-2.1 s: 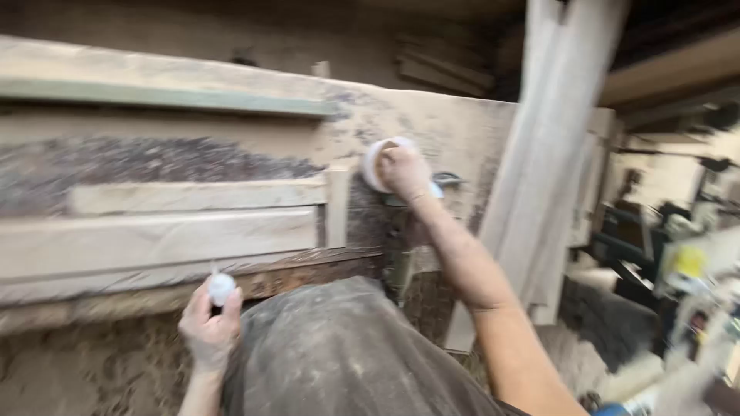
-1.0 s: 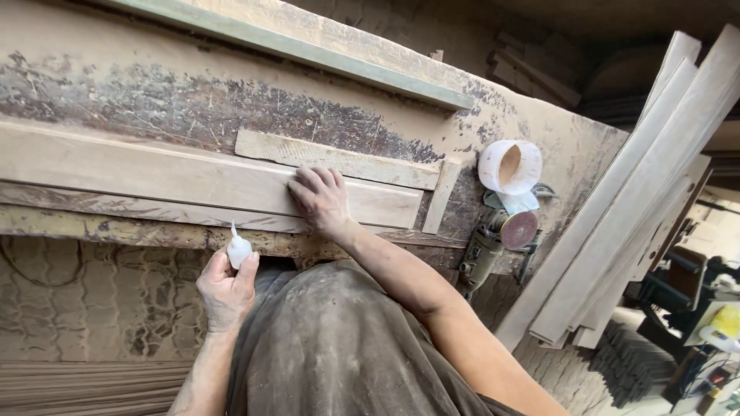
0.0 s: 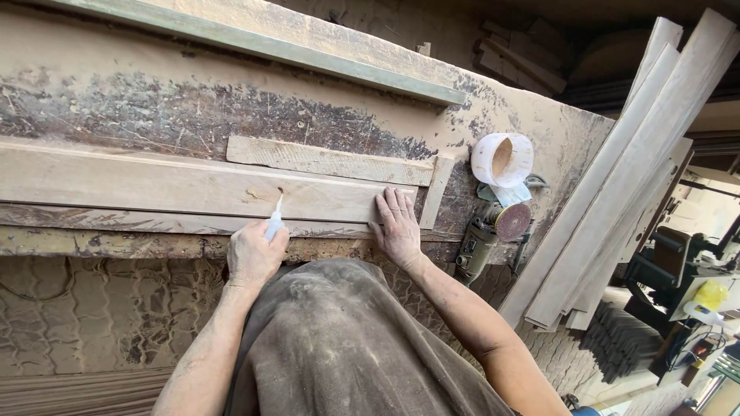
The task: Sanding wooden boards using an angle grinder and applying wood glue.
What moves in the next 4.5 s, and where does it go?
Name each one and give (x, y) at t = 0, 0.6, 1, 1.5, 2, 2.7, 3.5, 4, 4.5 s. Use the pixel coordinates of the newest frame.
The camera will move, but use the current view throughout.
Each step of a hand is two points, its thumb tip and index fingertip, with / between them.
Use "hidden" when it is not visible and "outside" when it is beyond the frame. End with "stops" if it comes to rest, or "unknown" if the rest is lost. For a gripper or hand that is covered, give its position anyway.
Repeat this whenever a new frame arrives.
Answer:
small white glue bottle: (274, 226) (277, 226) (265, 219) (282, 248) (252, 272) (175, 243) (311, 253) (426, 261) (266, 267)
folded blue sandpaper: (512, 194) (512, 194) (512, 194) (512, 194) (512, 194) (512, 194) (530, 164) (456, 282) (380, 266)
left hand: (281, 227)/(271, 233) (285, 228)/(274, 236) (273, 227)/(265, 222) (295, 253)/(290, 255) (267, 275)/(259, 268) (203, 234)/(206, 236) unknown
right hand: (371, 223)/(380, 194) (371, 225)/(378, 196) (373, 223)/(380, 211) (497, 151)/(496, 150) (480, 142)/(482, 146) (367, 247)/(375, 255) (545, 164)/(537, 165) (466, 276)/(468, 250) (375, 259)/(377, 246)

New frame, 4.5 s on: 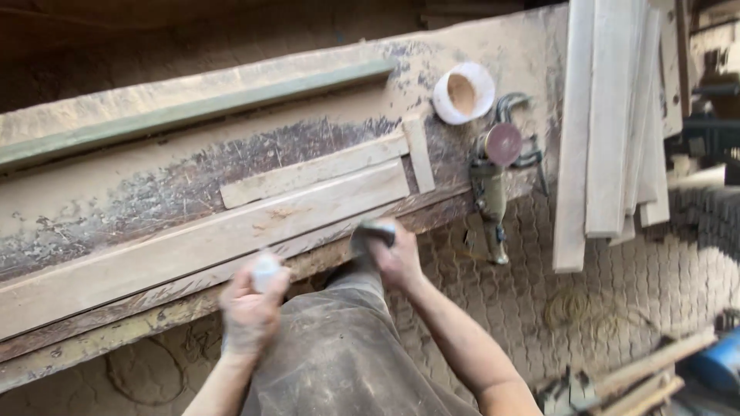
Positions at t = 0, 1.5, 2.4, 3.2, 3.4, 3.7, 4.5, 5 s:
small white glue bottle: (265, 272) (133, 270) (263, 246) (297, 232) (295, 232) (290, 236) (196, 297) (158, 299)
folded blue sandpaper: (373, 237) (238, 238) (339, 216) (392, 187) (392, 187) (393, 188) (313, 229) (234, 248)
left hand: (286, 274)/(280, 261) (142, 275)/(147, 272) (273, 249)/(265, 248) (308, 233)/(297, 245) (307, 233)/(298, 243) (298, 237)/(293, 250) (204, 299)/(202, 299) (176, 301)/(174, 298)
right hand: (370, 233)/(368, 222) (260, 252)/(239, 230) (359, 228)/(332, 208) (398, 197)/(388, 180) (397, 198)/(388, 180) (397, 197)/(388, 181) (343, 230)/(313, 215) (268, 266)/(243, 240)

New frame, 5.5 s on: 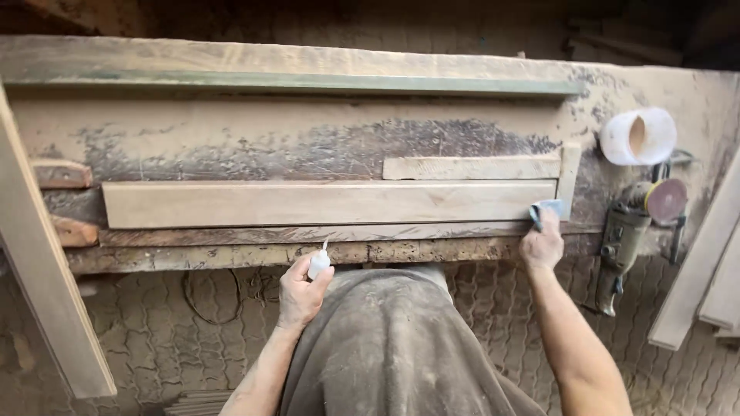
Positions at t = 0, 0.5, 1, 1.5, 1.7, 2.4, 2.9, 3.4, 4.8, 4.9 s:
small white glue bottle: (319, 263) (356, 216) (557, 241) (621, 187) (627, 185) (626, 179) stops
folded blue sandpaper: (547, 211) (445, 246) (717, 217) (703, 199) stops
angle grinder with sanding disc: (630, 233) (630, 233) (630, 233) (638, 212) (655, 249) (541, 313) (394, 294) (428, 238) (484, 213) (505, 214)
left hand: (329, 270)/(322, 255) (366, 230)/(360, 221) (566, 249)/(558, 232) (625, 192)/(627, 175) (626, 193)/(627, 179) (510, 387)/(502, 355) (388, 357)/(382, 343) (438, 303)/(431, 304) (481, 272)/(472, 282) (490, 271)/(477, 277)
right hand: (532, 222)/(530, 204) (475, 263)/(463, 248) outside (640, 236)/(646, 222) (666, 270)/(647, 249) (566, 384)/(518, 329) (414, 357)/(405, 321) (461, 268)/(446, 241) (506, 240)/(500, 219) (519, 236)/(508, 219)

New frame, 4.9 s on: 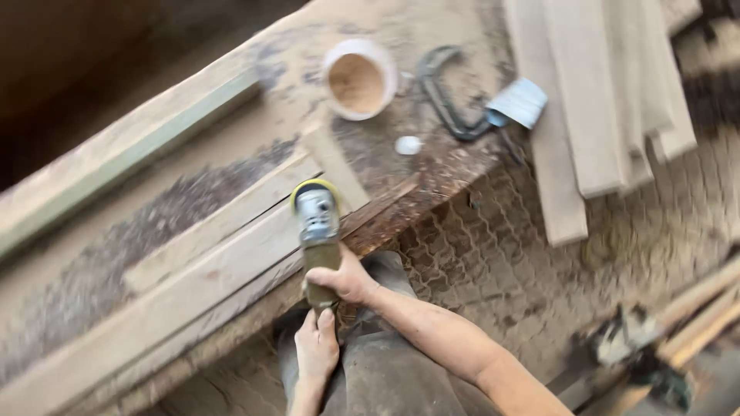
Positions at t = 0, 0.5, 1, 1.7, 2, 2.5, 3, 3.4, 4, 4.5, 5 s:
angle grinder with sanding disc: (319, 240) (195, 319) (184, 339) (339, 245) (322, 258) (202, 338) (323, 263) (226, 315) (74, 410) (281, 276) (148, 367)
left hand: (320, 313)/(325, 317) (242, 378)/(262, 378) (226, 392)/(255, 392) (339, 323)/(338, 321) (325, 334)/(326, 333) (253, 391)/(277, 389) (325, 335)/(324, 334) (236, 384)/(243, 369) outside (276, 348)/(281, 342) outside
right hand: (307, 278)/(307, 255) (193, 367)/(201, 322) (174, 380)/(194, 331) (327, 284)/(326, 261) (313, 300)/(310, 272) (205, 380)/(228, 331) (309, 301)/(308, 280) (208, 359)/(212, 337) outside/(65, 415) (269, 307)/(271, 295) outside/(138, 387)

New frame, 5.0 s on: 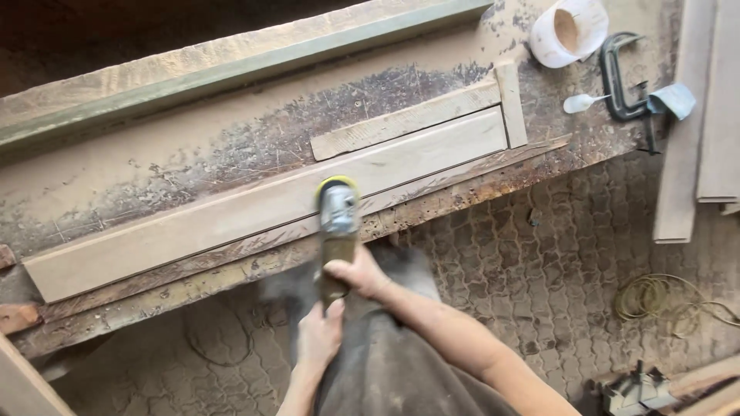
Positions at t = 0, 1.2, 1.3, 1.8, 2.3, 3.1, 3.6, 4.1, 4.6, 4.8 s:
angle grinder with sanding disc: (338, 237) (446, 187) (414, 193) (207, 249) (136, 289) (227, 263) (385, 208) (154, 280) (186, 266) (130, 280)
left hand: (337, 301)/(333, 304) (436, 240)/(419, 245) (406, 250)/(393, 254) (222, 312)/(235, 316) (182, 351)/(207, 358) (250, 331)/(263, 339) (367, 264)/(353, 273) (190, 342)/(211, 356) (199, 337)/(220, 347) (172, 342)/(197, 350)
right hand: (327, 267)/(324, 253) (444, 202)/(430, 200) (407, 212)/(395, 209) (186, 279)/(199, 256) (101, 333)/(123, 299) (208, 303)/(219, 271) (375, 226)/(369, 219) (126, 326)/(144, 302) (143, 310)/(166, 292) (93, 327)/(119, 304)

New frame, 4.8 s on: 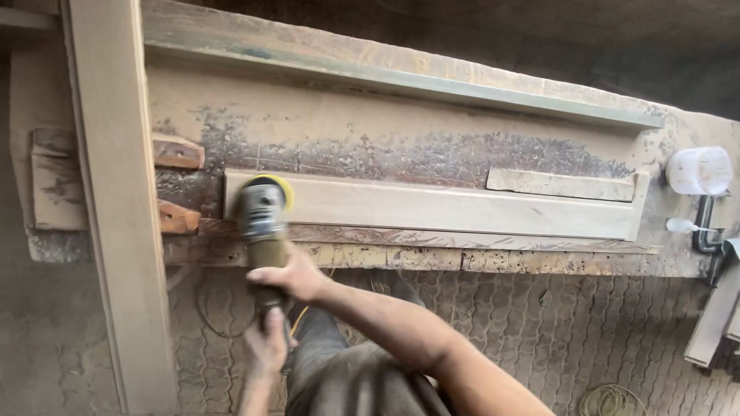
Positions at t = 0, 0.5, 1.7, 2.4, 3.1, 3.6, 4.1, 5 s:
angle grinder with sanding disc: (265, 237) (390, 256) (516, 268) (249, 267) (469, 266) (620, 253) (321, 249) (575, 273)
left hand: (282, 310)/(288, 322) (370, 323)/(362, 329) (497, 317)/(468, 318) (264, 338)/(276, 351) (442, 328)/(435, 323) (601, 291)/(562, 289) (328, 314)/(335, 331) (541, 327)/(518, 329)
right hand: (252, 278)/(258, 259) (372, 287)/(366, 279) (509, 285)/(491, 277) (245, 312)/(251, 275) (503, 313)/(482, 284) (615, 264)/(592, 255) (327, 295)/(317, 270) (595, 310)/(568, 291)

